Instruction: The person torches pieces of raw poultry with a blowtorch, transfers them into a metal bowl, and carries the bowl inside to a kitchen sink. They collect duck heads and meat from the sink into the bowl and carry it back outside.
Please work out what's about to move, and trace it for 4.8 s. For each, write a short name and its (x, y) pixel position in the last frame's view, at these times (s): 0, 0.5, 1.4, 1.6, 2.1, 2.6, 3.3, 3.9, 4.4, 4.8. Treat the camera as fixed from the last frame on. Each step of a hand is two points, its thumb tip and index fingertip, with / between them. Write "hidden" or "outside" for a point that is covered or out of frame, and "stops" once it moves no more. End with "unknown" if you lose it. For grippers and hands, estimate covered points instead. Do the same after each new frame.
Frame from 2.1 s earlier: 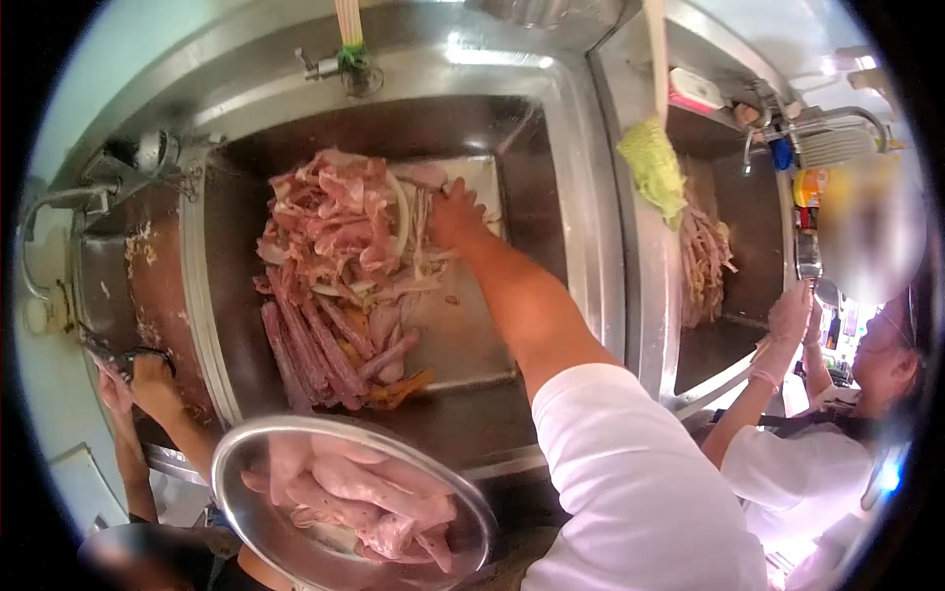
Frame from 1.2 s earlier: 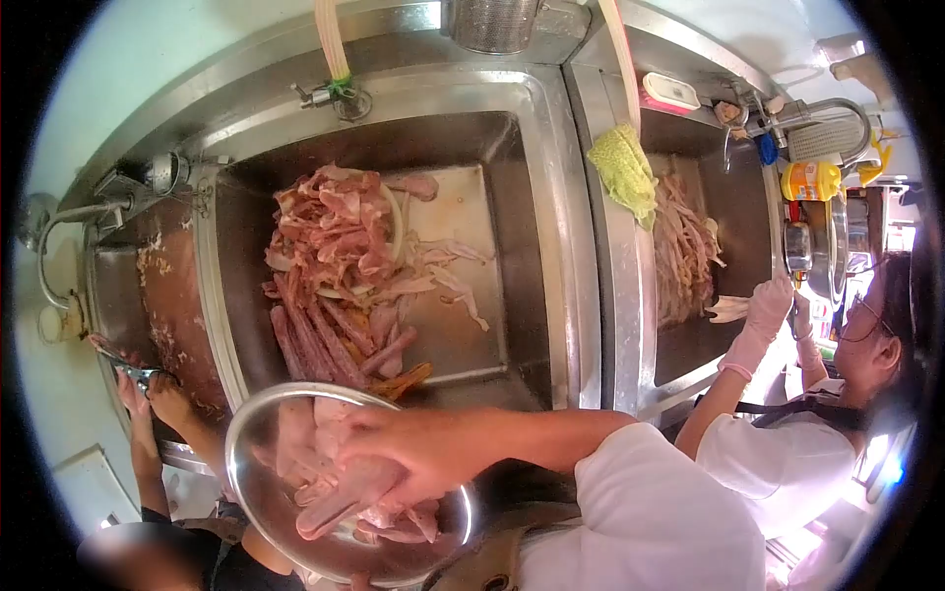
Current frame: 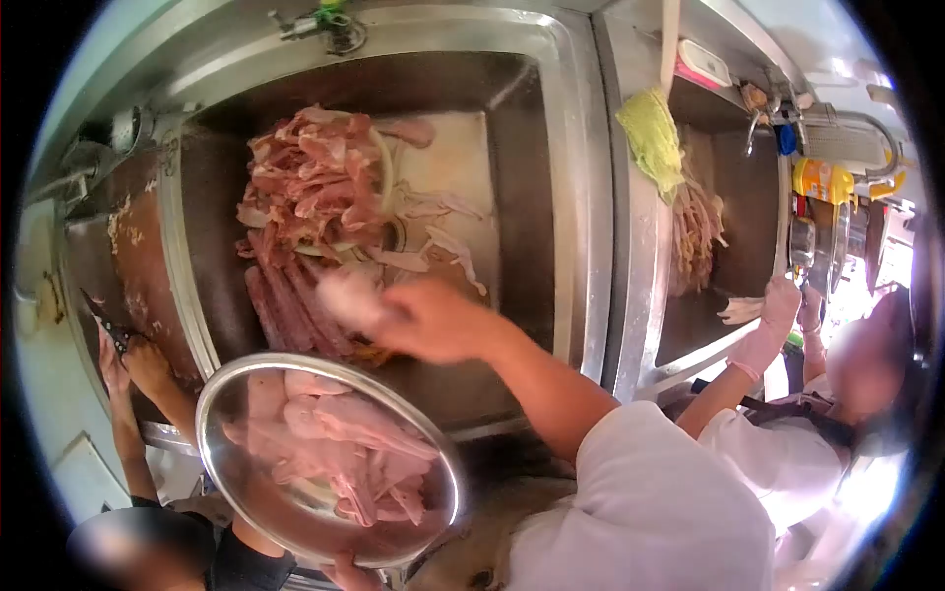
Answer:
pink duck head: (354, 300) (304, 423) hidden hidden hidden hidden hidden hidden hidden hidden
pink duck head: hidden (389, 242) (396, 269) (327, 450) (320, 447) hidden hidden hidden hidden hidden
pink duck head: (408, 131) (408, 131) (408, 131) (408, 131) (414, 137) (326, 517) (326, 475) (324, 475) (331, 459) (326, 478)
pale duck feet: (431, 222) (431, 222) (431, 222) (431, 222) (431, 222) (431, 222) (421, 213) (441, 166) (447, 153) (447, 153)
pale duck foot: (461, 259) (461, 259) (461, 259) (461, 259) (461, 259) (461, 259) (461, 259) (461, 259) (484, 248) (476, 170)
right hand: (377, 335)/(389, 325) (385, 252)/(387, 254) (426, 265)/(417, 248) (347, 418)/(325, 391) (419, 151)/(421, 138) (352, 503)/(331, 455) (415, 254)/(414, 247) (418, 202)/(428, 195) (467, 270)/(488, 252) (456, 205)/(473, 187)

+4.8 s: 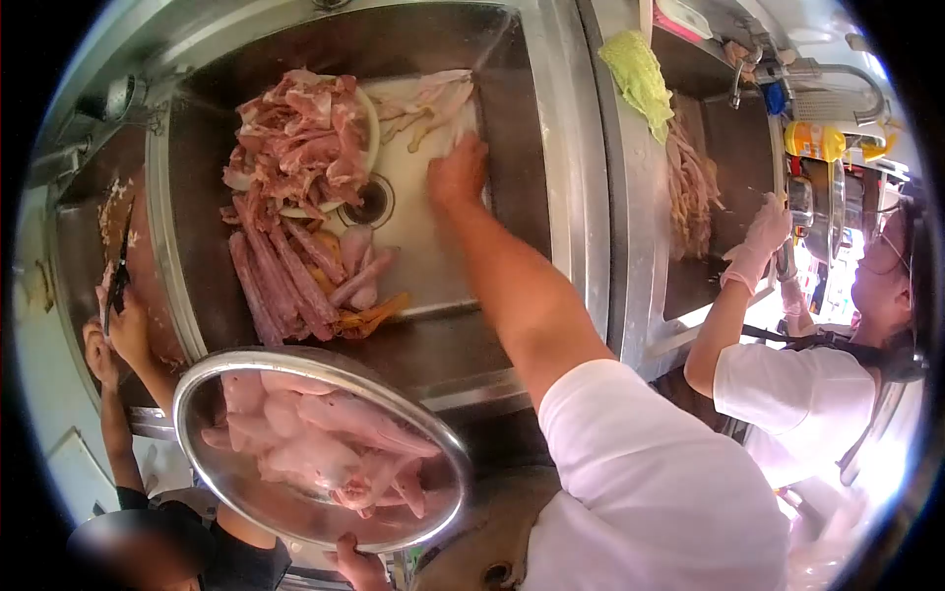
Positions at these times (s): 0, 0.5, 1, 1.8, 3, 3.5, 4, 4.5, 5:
large steel bowl: (322, 451) (321, 457) (322, 458) (331, 435) (364, 484) (362, 466) (364, 461) (371, 474) (368, 471)
pink duck head: (313, 460) (314, 468) (310, 468) (333, 445) (345, 500) (338, 477) (344, 471) (357, 486) (349, 486)
pair of pink duck heads: (359, 267) (359, 267) (351, 267) (380, 260) (457, 509) (447, 489) (453, 486) (468, 495) (461, 495)
pair of yellow duck heads: (371, 316) (371, 316) (371, 316) (371, 316) (337, 314) (324, 374) (356, 510) stops
bunch of skinned duck necks: (282, 276) (282, 276) (282, 276) (282, 276) (282, 276) (282, 276) (282, 276) (264, 268) (261, 290)
left hand: (347, 535)/(335, 523) (349, 538)/(341, 525) (349, 537)/(336, 520) (351, 538)/(336, 520) (388, 551)/(385, 545) (386, 545)/(382, 542) (374, 543)/(379, 539) (377, 543)/(368, 536) (375, 541)/(372, 534)
right hand: (444, 157)/(461, 139) (375, 259)/(379, 256) (319, 265)/(319, 247) (384, 287)/(386, 272) (349, 330)/(333, 320) (386, 413)/(342, 369) (289, 336)/(297, 314) (261, 292)/(278, 254) (252, 296)/(251, 259)

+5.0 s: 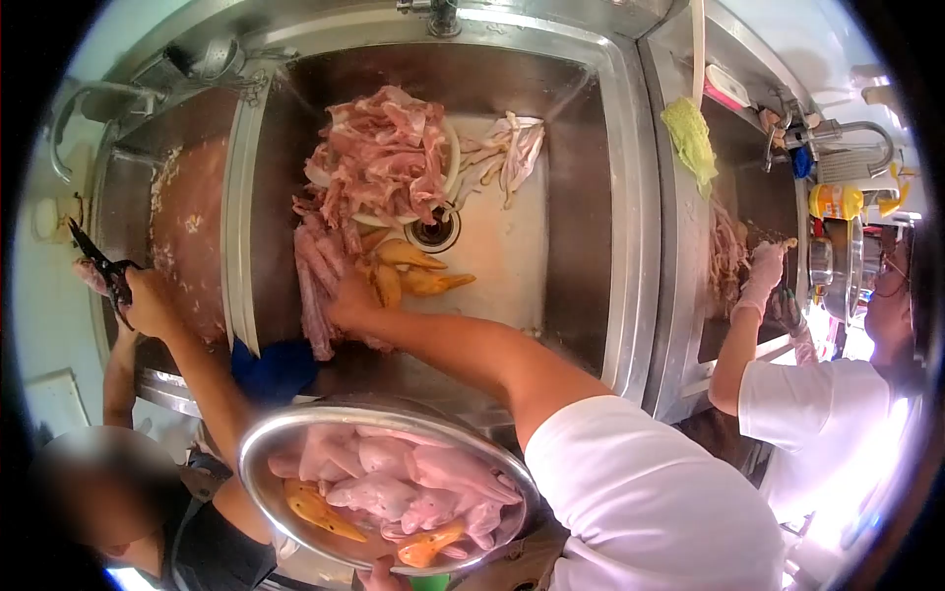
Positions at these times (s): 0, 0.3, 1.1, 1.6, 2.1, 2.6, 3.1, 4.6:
pair of yellow duck heads: (396, 262) (397, 262) (406, 345) (361, 442) (369, 430) (368, 438) (381, 456) (362, 463)
yellow duck head: (434, 282) hidden hidden (472, 298) (455, 333) (387, 491) (407, 501) (391, 507)
bunch of skinned duck necks: (326, 281) (340, 292) (340, 292) (340, 292) (340, 292) (334, 293) (343, 280) (435, 310)
right hand: (317, 284)/(323, 249) (385, 281)/(379, 257) (387, 378)/(354, 302) (464, 304)/(468, 279) (439, 346)/(434, 309) (342, 280)/(342, 273) (309, 327)/(323, 308) (340, 283)/(344, 266)

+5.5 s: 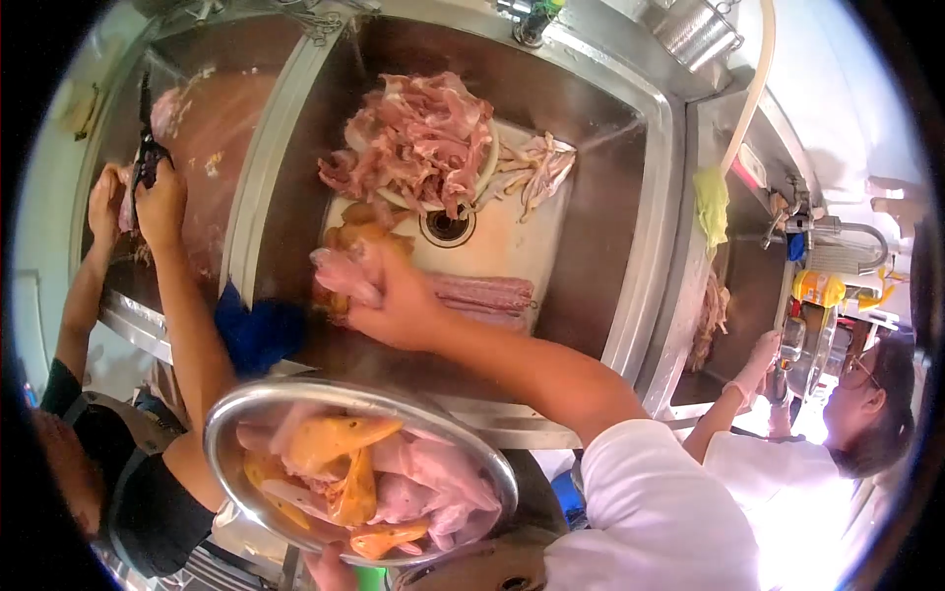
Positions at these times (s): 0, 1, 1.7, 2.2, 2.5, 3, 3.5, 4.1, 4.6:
pair of yellow duck heads: (338, 440) (351, 448) (367, 439) (384, 431) (387, 428) (373, 406) (371, 427) (368, 448) (400, 443)
yellow duck head: (356, 489) (366, 498) (379, 486) (391, 479) (395, 475) (388, 451) hidden hidden hidden
yellow duck head: (369, 239) (346, 261) (313, 495) (336, 502) (339, 500) (335, 485) hidden hidden hidden
handful of yellow duck heads: (334, 295) (334, 295) (337, 282) (336, 282) (328, 283) (290, 352) (285, 468) (311, 457) (332, 455)
pair of yellow duck heads: hidden hidden (325, 254) (325, 254) (325, 254) (325, 254) (325, 254) (419, 233) (436, 243)
right hand: (355, 307)/(355, 265) (359, 270)/(360, 234) (339, 288)/(317, 276) (340, 287)/(327, 289) (335, 291)/(315, 269) (318, 412)/(231, 303) (336, 474)/(313, 438) (401, 250)/(373, 230) (425, 256)/(421, 235)

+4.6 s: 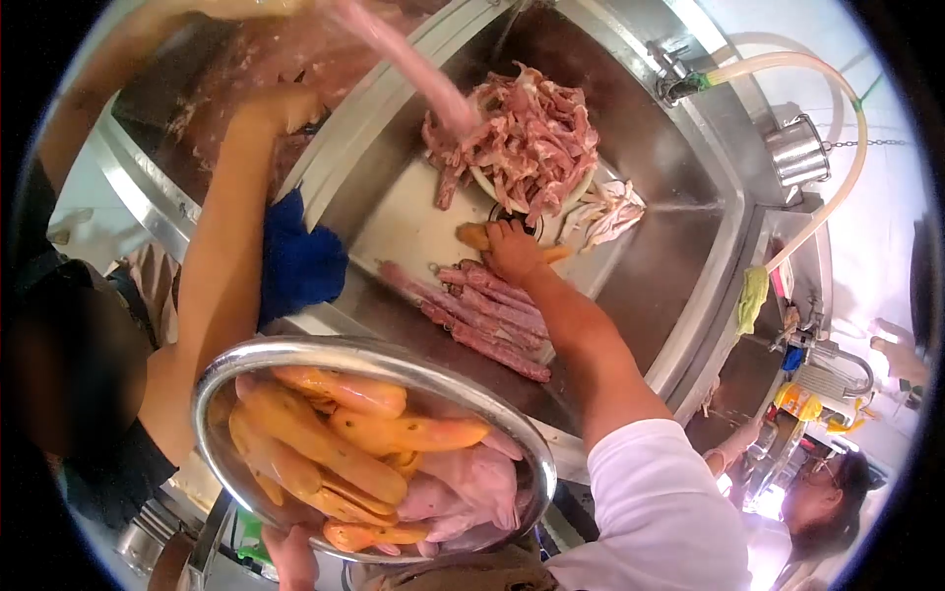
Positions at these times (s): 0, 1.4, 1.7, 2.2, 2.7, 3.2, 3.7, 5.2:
large steel bowl: (374, 449) (367, 440) (358, 439) (324, 442) (300, 443) (355, 440) (377, 498) outside
handful of yellow duck heads: (320, 424) (303, 405) (284, 415) (242, 402) (228, 405) (283, 398) (325, 442) hidden
pair of yellow duck heads: (505, 242) (357, 370) (337, 385) (276, 388) (250, 387) (328, 375) (383, 424) outside
left hand: (303, 524)/(289, 502) (304, 544)/(293, 516) (300, 536)/(289, 507) (288, 518)/(273, 503) (291, 503)/(278, 487) (303, 537)/(291, 516) (282, 546)/(282, 532) outside
right hand: (489, 252)/(493, 229) (633, 294)/(616, 293) (546, 211)/(534, 222) (552, 163)/(547, 172) (578, 211)/(570, 208) (668, 269)/(653, 286) (556, 420)/(530, 423) outside

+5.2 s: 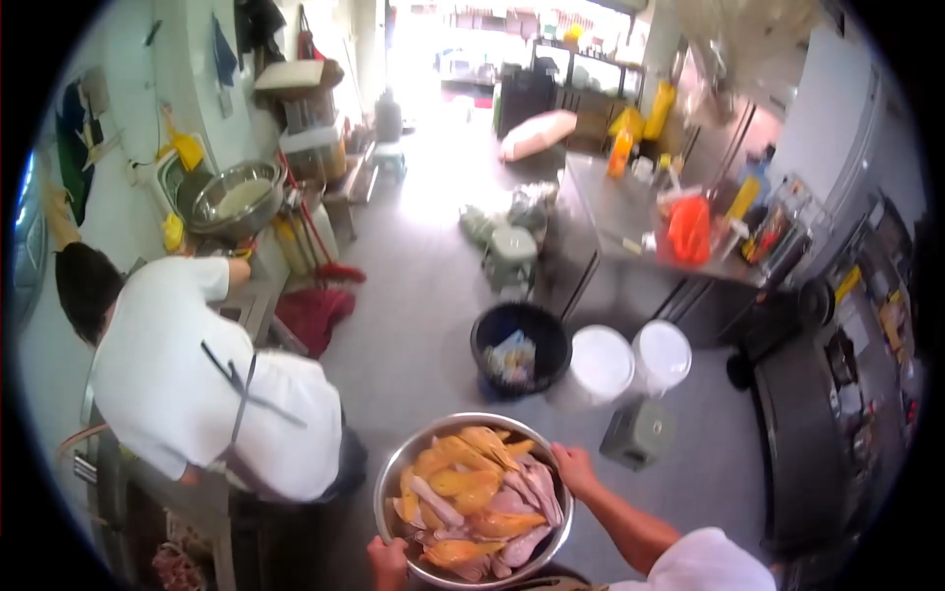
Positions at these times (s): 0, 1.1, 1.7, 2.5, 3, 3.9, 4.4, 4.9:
large steel bowl: (474, 504) (464, 164) (458, 112) (440, 81) (435, 76) (431, 84) (430, 86) (425, 104)
pair of yellow duck heads: (481, 449) (474, 148) (464, 105) (443, 78) (434, 73) (424, 85) (422, 85) (417, 101)
left hand: (401, 541)/(399, 538) (431, 151)/(428, 158) (436, 105)/(434, 110) (427, 81)/(426, 83) (425, 77)/(424, 80) (433, 86)/(434, 87) (433, 88)/(432, 91) (428, 108)/(427, 111)
right hand: (554, 446)/(555, 463) (515, 168)/(516, 180) (489, 113)/(491, 119) (460, 79)/(461, 82) (450, 71)/(452, 72) (432, 79)/(437, 79) (429, 79)/(434, 80) (422, 94)/(425, 96)

